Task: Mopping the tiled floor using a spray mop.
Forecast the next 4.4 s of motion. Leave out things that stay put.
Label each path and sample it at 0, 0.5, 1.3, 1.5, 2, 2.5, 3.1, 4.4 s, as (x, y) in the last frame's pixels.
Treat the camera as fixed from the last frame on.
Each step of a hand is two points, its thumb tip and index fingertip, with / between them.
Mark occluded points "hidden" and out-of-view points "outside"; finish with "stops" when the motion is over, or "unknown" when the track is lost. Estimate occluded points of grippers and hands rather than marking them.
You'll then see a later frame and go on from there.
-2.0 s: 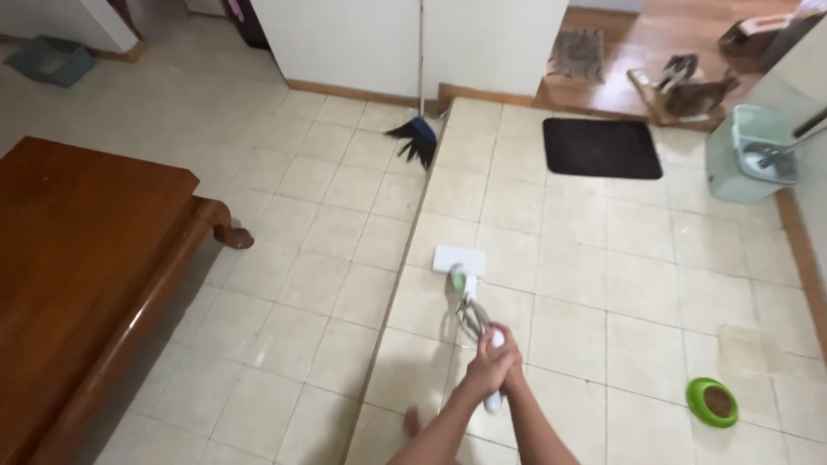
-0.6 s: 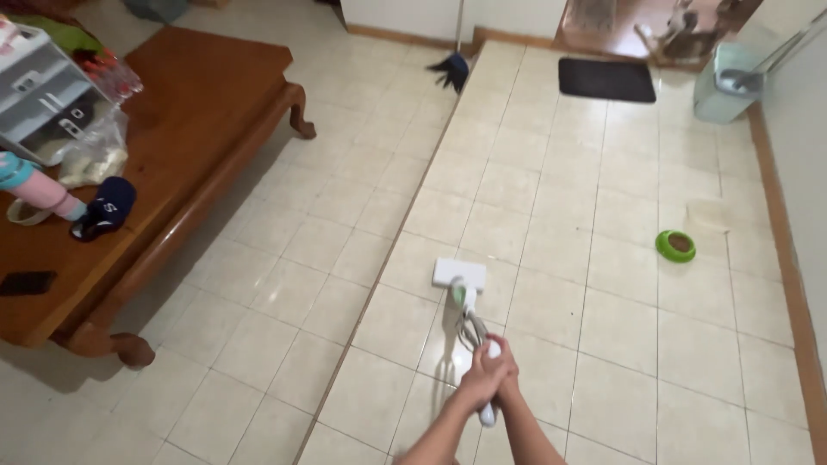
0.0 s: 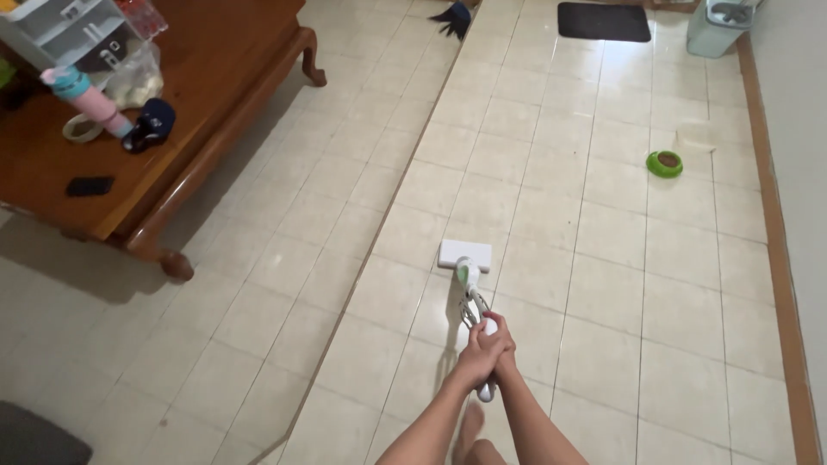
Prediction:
white and green spray mop: (472, 297) (487, 455) outside outside outside outside outside outside
left hand: (510, 346)/(481, 322) outside outside outside outside outside outside outside
right hand: (480, 328)/(486, 317) outside/(511, 461) outside outside outside outside outside outside

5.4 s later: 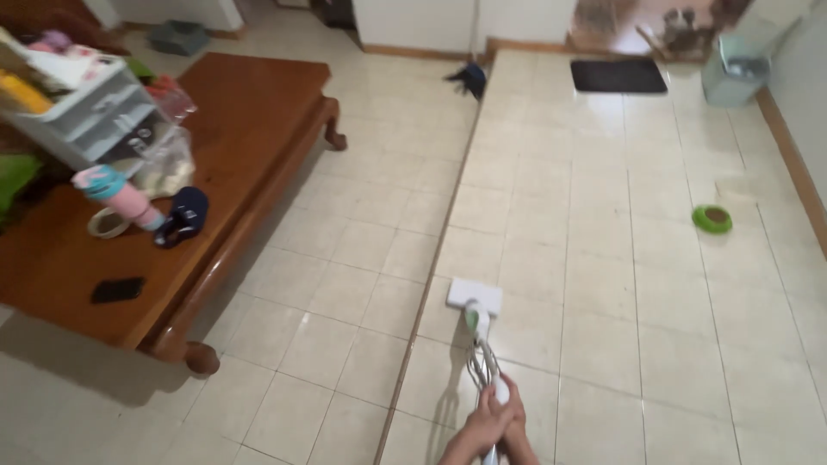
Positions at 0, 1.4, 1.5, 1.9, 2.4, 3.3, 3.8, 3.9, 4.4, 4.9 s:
white and green spray mop: (482, 346) (540, 70) (544, 61) (560, 20) outside outside outside outside outside outside
left hand: (516, 413)/(489, 389) (560, 64)/(543, 77) (562, 61)/(546, 73) (578, 22)/(564, 31) outside outside outside outside outside outside
right hand: (486, 395)/(501, 378) (540, 91)/(548, 90) (543, 85)/(551, 83) (564, 36)/(569, 36) outside outside outside outside outside outside

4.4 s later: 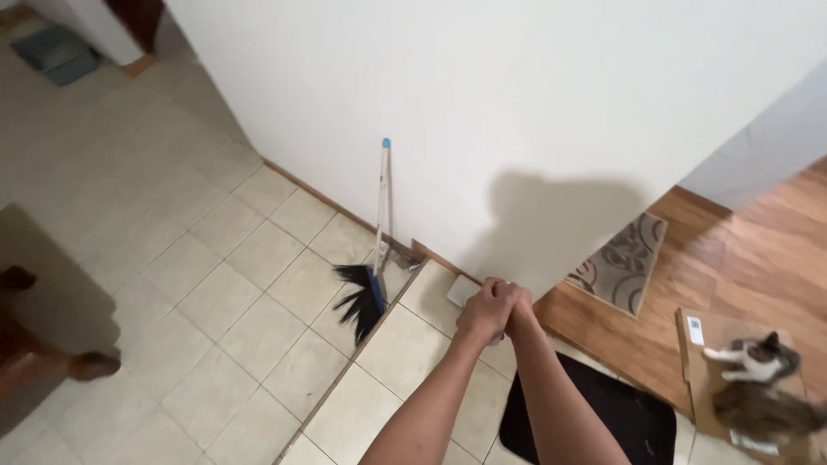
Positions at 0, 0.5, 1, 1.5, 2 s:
white and green spray mop: (468, 296) (453, 367) outside outside outside
left hand: (517, 285)/(502, 282) (493, 387)/(468, 371) outside outside outside
right hand: (495, 310)/(495, 298) (456, 347)/(454, 332) outside outside outside

